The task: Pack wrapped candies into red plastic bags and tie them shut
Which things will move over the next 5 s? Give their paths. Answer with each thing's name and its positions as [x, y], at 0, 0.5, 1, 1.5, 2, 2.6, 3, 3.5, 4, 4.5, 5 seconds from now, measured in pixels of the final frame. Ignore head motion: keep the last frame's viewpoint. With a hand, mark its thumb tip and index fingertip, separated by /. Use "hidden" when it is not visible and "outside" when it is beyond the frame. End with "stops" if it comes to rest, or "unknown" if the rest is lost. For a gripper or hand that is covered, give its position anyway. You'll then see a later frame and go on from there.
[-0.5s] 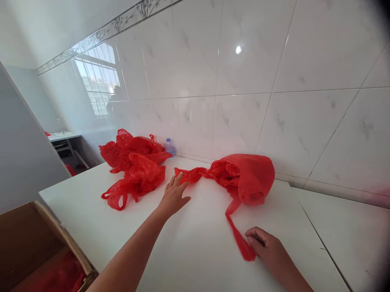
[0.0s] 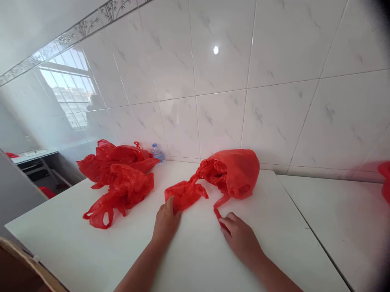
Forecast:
red plastic bag: [185, 195] [202, 232] [213, 229] [231, 216] [229, 210] [232, 213] [233, 214] [227, 210] [235, 224] [234, 218] [236, 228]
left hand: [177, 212]/[177, 202] [181, 242]/[187, 249] [192, 228]/[199, 228] [200, 206]/[201, 199] [224, 238]/[227, 218] [218, 226]/[219, 218] [217, 236]/[228, 223] [222, 228]/[218, 235] [205, 211]/[204, 216] [196, 207]/[200, 203] [223, 234]/[225, 223]
right hand: [226, 227]/[219, 223] [218, 190]/[218, 190] [243, 226]/[236, 223] [259, 238]/[253, 233] [248, 237]/[244, 229] [255, 228]/[250, 235] [252, 234]/[254, 249] [259, 228]/[247, 223] unknown

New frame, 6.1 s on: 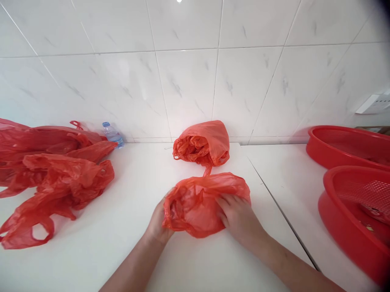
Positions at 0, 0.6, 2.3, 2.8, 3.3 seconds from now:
red plastic bag: [203, 204] [205, 205] hidden [220, 222] [227, 227]
handful of red wrapped candies: [374, 213] [374, 213] outside [372, 198] [345, 175]
right hand: [223, 211]/[215, 202] [218, 212]/[221, 209] outside unknown

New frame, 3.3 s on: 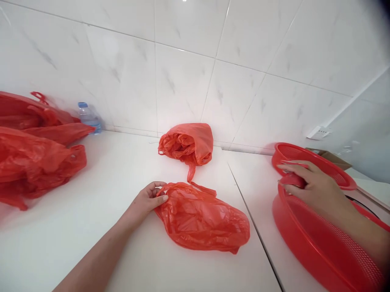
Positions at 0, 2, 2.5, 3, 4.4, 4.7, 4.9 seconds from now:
red plastic bag: [202, 219] [198, 219] [192, 220] [198, 219] [191, 200] [189, 203] [193, 189]
handful of red wrapped candies: [292, 180] [190, 214] [190, 214] [190, 214] [190, 214] hidden hidden
left hand: [168, 195]/[168, 187] [166, 196]/[167, 187] [166, 196]/[167, 188] [165, 194]/[166, 191] [139, 203]/[135, 173] unknown

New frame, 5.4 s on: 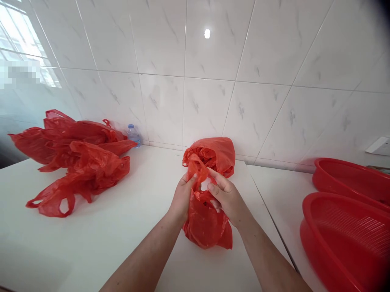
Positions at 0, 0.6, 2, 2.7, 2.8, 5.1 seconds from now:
red plastic bag: [101, 161] [101, 161] [101, 161] [101, 161] [101, 161] [184, 189]
left hand: [199, 178]/[200, 183] [203, 193]/[206, 195] [197, 197]/[200, 200] [204, 214]/[204, 192] [207, 223]/[209, 194] [176, 233]/[189, 212]
right hand: [208, 184]/[205, 171] [212, 183]/[210, 187] [224, 187]/[223, 184] [229, 185]/[228, 189] [228, 187]/[227, 190] [205, 191]/[202, 183]

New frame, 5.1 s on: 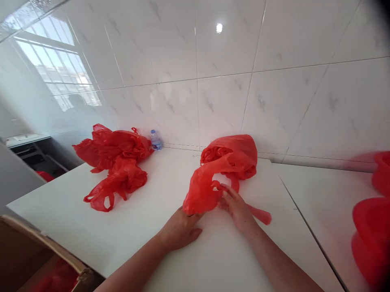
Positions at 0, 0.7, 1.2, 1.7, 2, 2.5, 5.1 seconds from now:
red plastic bag: [203, 188] [217, 202] [213, 202] [209, 202] [207, 197] [204, 199] [236, 255]
left hand: [197, 230]/[209, 212] [190, 222]/[200, 216] [184, 200]/[189, 197] [190, 201]/[190, 196] [185, 197]/[183, 194] [205, 221]/[200, 201] [210, 238]/[224, 223]
right hand: [224, 191]/[220, 183] [226, 194]/[223, 203] unknown

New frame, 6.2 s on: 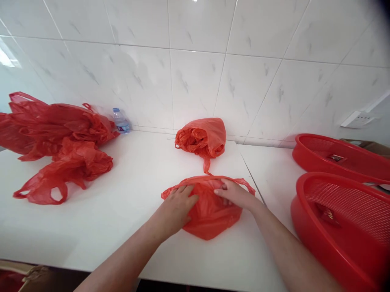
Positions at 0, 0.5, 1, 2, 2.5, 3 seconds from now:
red plastic bag: [209, 209] [212, 191] [212, 195] [215, 194] stops
handful of red and gold wrapped candies: [326, 215] [326, 215] [326, 215] [326, 215] [306, 207] [288, 200]
left hand: [186, 215]/[199, 203] [189, 177]/[181, 165] [192, 173]/[196, 172] [196, 175]/[197, 172] stops
right hand: [216, 190]/[214, 187] [230, 183]/[222, 176] [211, 196]/[204, 188] unknown

